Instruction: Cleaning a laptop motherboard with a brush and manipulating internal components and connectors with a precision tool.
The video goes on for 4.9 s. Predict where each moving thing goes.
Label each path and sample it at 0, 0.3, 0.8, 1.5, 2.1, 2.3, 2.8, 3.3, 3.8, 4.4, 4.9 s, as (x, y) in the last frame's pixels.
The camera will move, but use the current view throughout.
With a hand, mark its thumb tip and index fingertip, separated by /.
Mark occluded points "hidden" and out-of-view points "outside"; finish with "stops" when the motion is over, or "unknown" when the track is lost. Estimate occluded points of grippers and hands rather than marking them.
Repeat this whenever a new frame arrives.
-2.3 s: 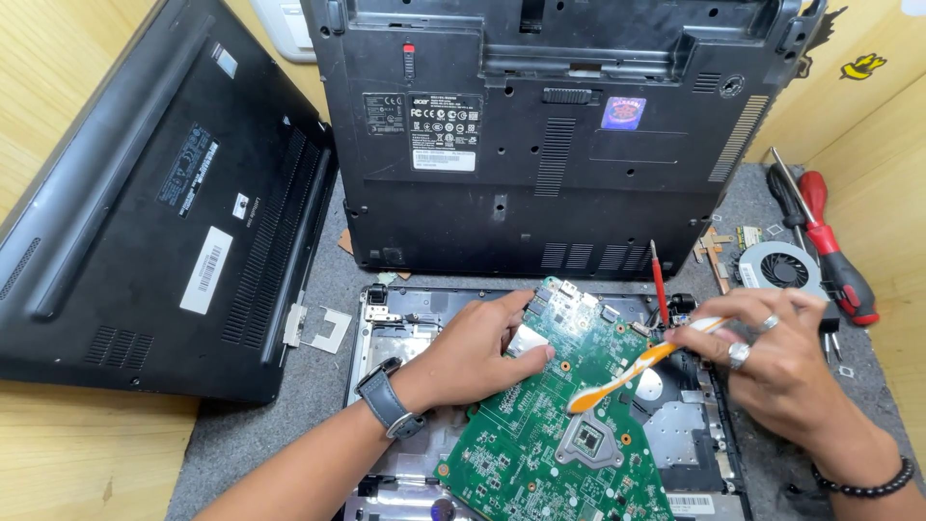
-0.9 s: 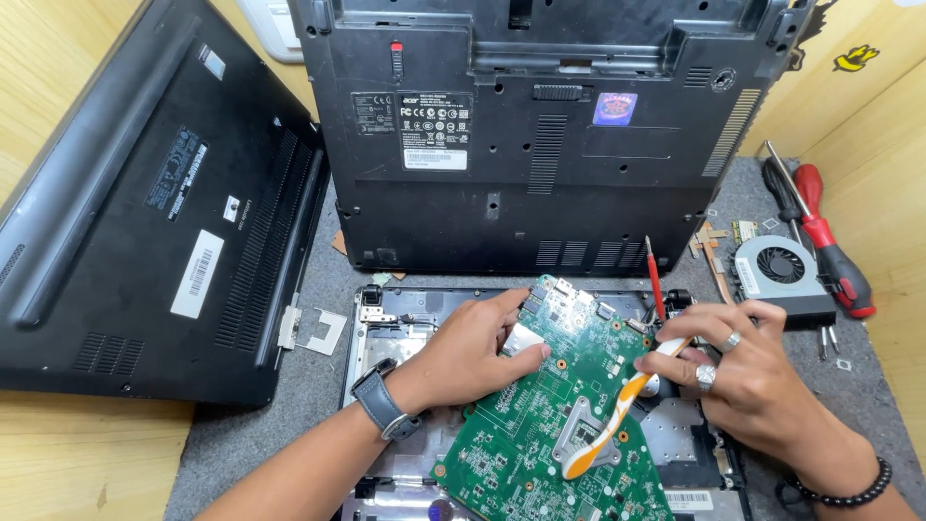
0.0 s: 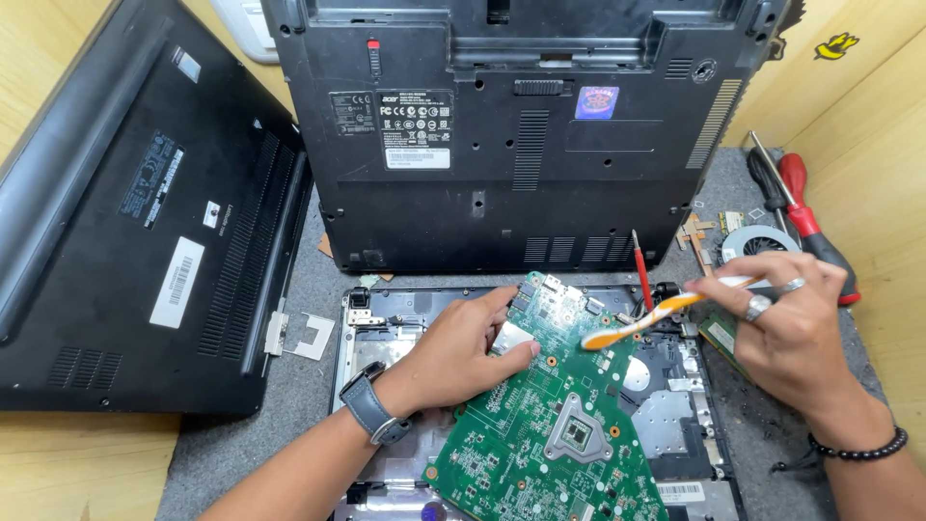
green laptop motherboard: (547, 405) (551, 403) (551, 403) (550, 404) (553, 391) (559, 384) (552, 377) (559, 383) stops
orange and white toothbrush: (666, 308) (641, 346) (655, 295) (660, 280) (675, 277) (677, 278) (725, 276) (768, 269) (738, 278) (731, 283) (733, 287)
thin red precision screwdriver: (641, 274) (641, 274) (641, 274) (641, 274) (641, 274) (613, 265) (708, 308) (712, 297) (694, 299) (693, 298) (707, 307)
left hand: (538, 343)/(523, 332) (532, 335)/(520, 332) (503, 309)/(529, 284) (498, 324)/(545, 316) (506, 319)/(526, 272) (509, 315)/(529, 265) (509, 306)/(527, 259) (506, 357)/(538, 254) (508, 364)/(528, 238) stops
right hand: (754, 299)/(690, 292) (720, 319)/(657, 319) (752, 316)/(682, 284) (745, 284)/(700, 269) (653, 303)/(657, 288) (628, 309)/(632, 292) (719, 316)/(701, 308) (711, 320)/(737, 250) (697, 327)/(708, 263) (694, 330)/(706, 274) (708, 329)/(706, 309)

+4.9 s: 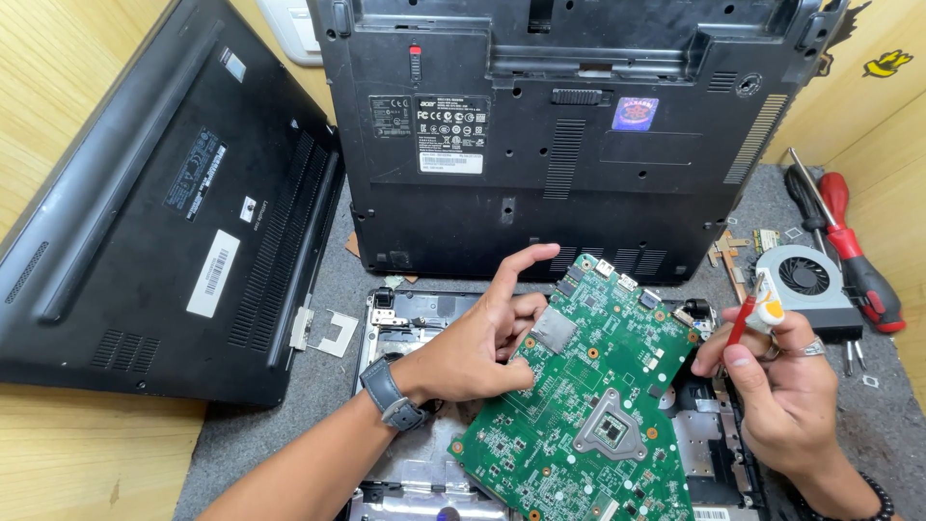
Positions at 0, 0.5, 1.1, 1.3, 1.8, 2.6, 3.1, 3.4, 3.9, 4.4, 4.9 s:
green laptop motherboard: (583, 391) (580, 389) (565, 394) stops
orange and white toothbrush: (767, 307) (648, 409) (695, 410) stops
thin red precision screwdriver: (739, 326) (742, 365) (600, 362) (596, 360) (592, 363) (591, 370) (590, 371) stops
left hand: (528, 369)/(559, 250) (531, 354)/(571, 258) (528, 353)/(574, 287) (528, 353)/(575, 287) (526, 355)/(575, 287) (519, 356)/(574, 288) (518, 355)/(575, 288) (519, 354)/(574, 291) (521, 349)/(576, 290) (522, 349)/(577, 291) (521, 341)/(576, 290)
right hand: (738, 349)/(737, 327) (754, 382)/(700, 361) (582, 371)/(579, 358) (580, 369)/(577, 356) (577, 373)/(572, 359) (573, 374)/(565, 364) (569, 375)/(564, 365) stops

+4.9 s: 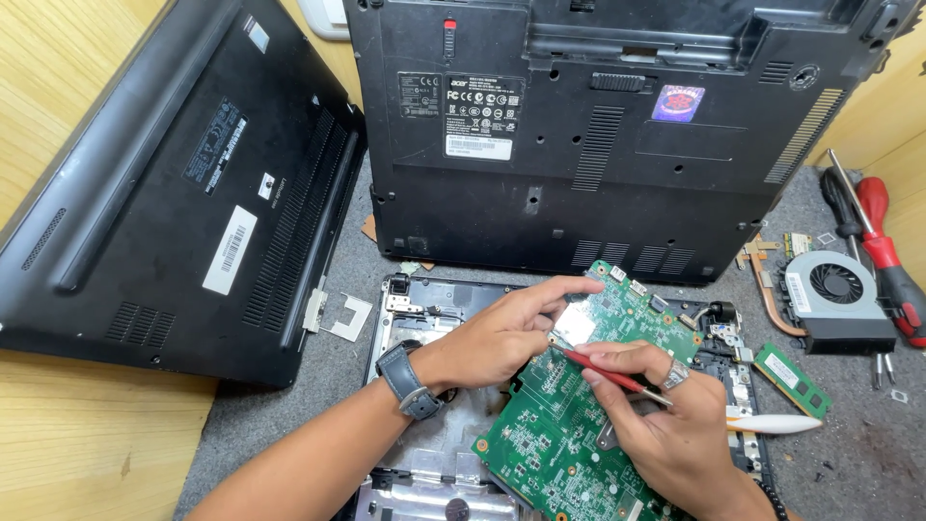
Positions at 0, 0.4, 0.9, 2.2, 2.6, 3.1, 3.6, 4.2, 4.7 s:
thin red precision screwdriver: (611, 375) (612, 376) (611, 382) (613, 377) (613, 379) (597, 394) (614, 385) (570, 451) (569, 445)
right hand: (590, 375)/(596, 364) (592, 374)/(598, 368) (587, 380)/(601, 377) (585, 374)/(598, 371) (586, 376)/(600, 377) (569, 394)/(587, 396) (586, 381)/(599, 378) (549, 456)/(572, 454) (553, 450)/(574, 448)

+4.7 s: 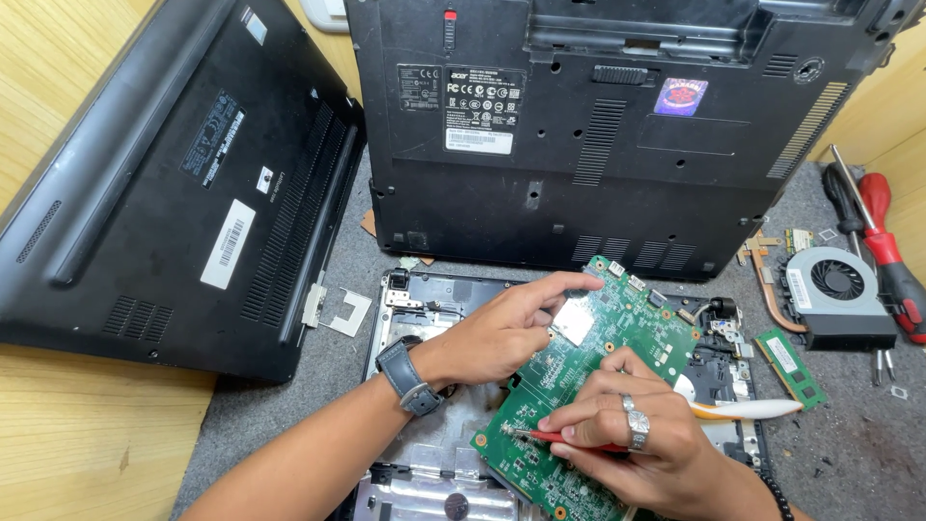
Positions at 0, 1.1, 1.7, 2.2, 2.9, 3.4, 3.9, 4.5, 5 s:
green laptop motherboard: (582, 379) (580, 381) (581, 381) (580, 382) (611, 388) (623, 388) (625, 377) (611, 335) (585, 311)
thin red precision screwdriver: (567, 440) (560, 441) (561, 440) (554, 442) (779, 296) (795, 302) (812, 292) (731, 326) (710, 351)
left hand: (542, 333)/(604, 285) (538, 336)/(604, 286) (539, 337)/(605, 288) (543, 335)/(604, 288) (566, 335)/(602, 250) (578, 331)/(591, 234) (574, 320)/(585, 226) (546, 284)/(544, 206) (516, 260)/(510, 202)
right hand: (551, 445)/(571, 443) (544, 447)/(563, 445) (547, 444)/(562, 445) (543, 448)/(573, 455) (786, 281)/(793, 288) (782, 293)/(772, 271) (804, 283)/(777, 269) (699, 322)/(682, 329) (678, 380)/(638, 299)

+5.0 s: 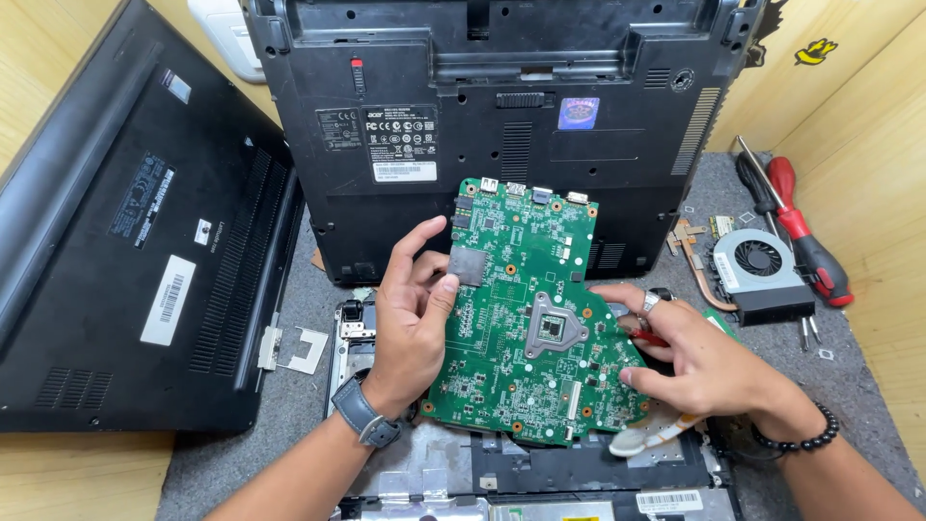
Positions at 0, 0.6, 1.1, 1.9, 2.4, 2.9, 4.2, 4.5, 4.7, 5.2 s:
green laptop motherboard: (528, 316) (537, 309) (555, 307) (597, 259) (556, 232) (559, 249) (507, 201) stops
thin red precision screwdriver: (648, 337) (660, 331) (682, 319) (731, 293) (729, 288) (710, 287) (670, 294) (607, 345) (625, 396) (643, 398)
left hand: (454, 275)/(442, 222) (457, 274)/(445, 218) (469, 285)/(456, 222) (516, 322)/(479, 344) (473, 285)/(479, 296) (474, 283)/(480, 276) (442, 276)/(435, 249) (441, 276)/(440, 243) (435, 276)/(423, 241) (408, 270)/(402, 252)
right hand: (625, 369)/(579, 297) (646, 357)/(600, 278) (641, 350)/(620, 273) (681, 308)/(669, 256) (677, 267)/(674, 240) (657, 268)/(647, 252) (676, 278)/(643, 256) (613, 336)/(594, 326) (601, 368)/(588, 386) (636, 407)/(631, 409)

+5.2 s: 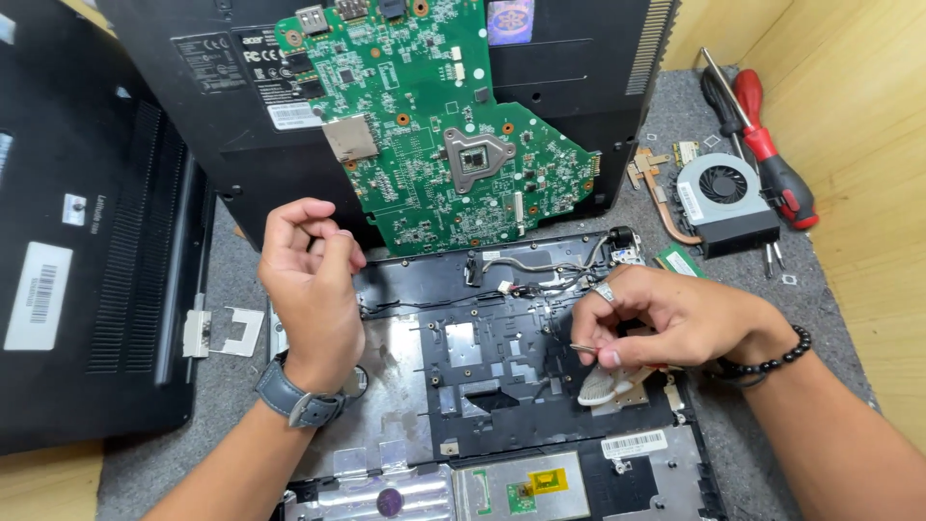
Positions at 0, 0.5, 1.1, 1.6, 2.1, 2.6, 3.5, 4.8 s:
thin red precision screwdriver: (605, 352) (664, 346) (664, 276) (665, 217) (664, 259) (683, 256) (720, 227) (709, 254)
gray display cable with black connector: (538, 266) (538, 266) (540, 280) (597, 235) (627, 185) stops
black wire with white connector: (532, 291) (532, 291) (532, 291) (532, 291) (532, 291) (532, 291) (532, 291) (526, 242)
left hand: (340, 234)/(328, 215) (246, 194)/(251, 200) (266, 214)/(269, 215) (269, 214)/(273, 216) (270, 212)/(275, 214) (270, 211)/(275, 213) (270, 208)/(277, 212) (617, 271)/(627, 274)
right hand: (597, 363)/(593, 364) (653, 350)/(674, 360) (579, 283)/(583, 276) (647, 223)/(617, 217) (634, 265)/(598, 268) (662, 274)/(646, 269) (724, 230)/(659, 196) (709, 254)/(707, 253)

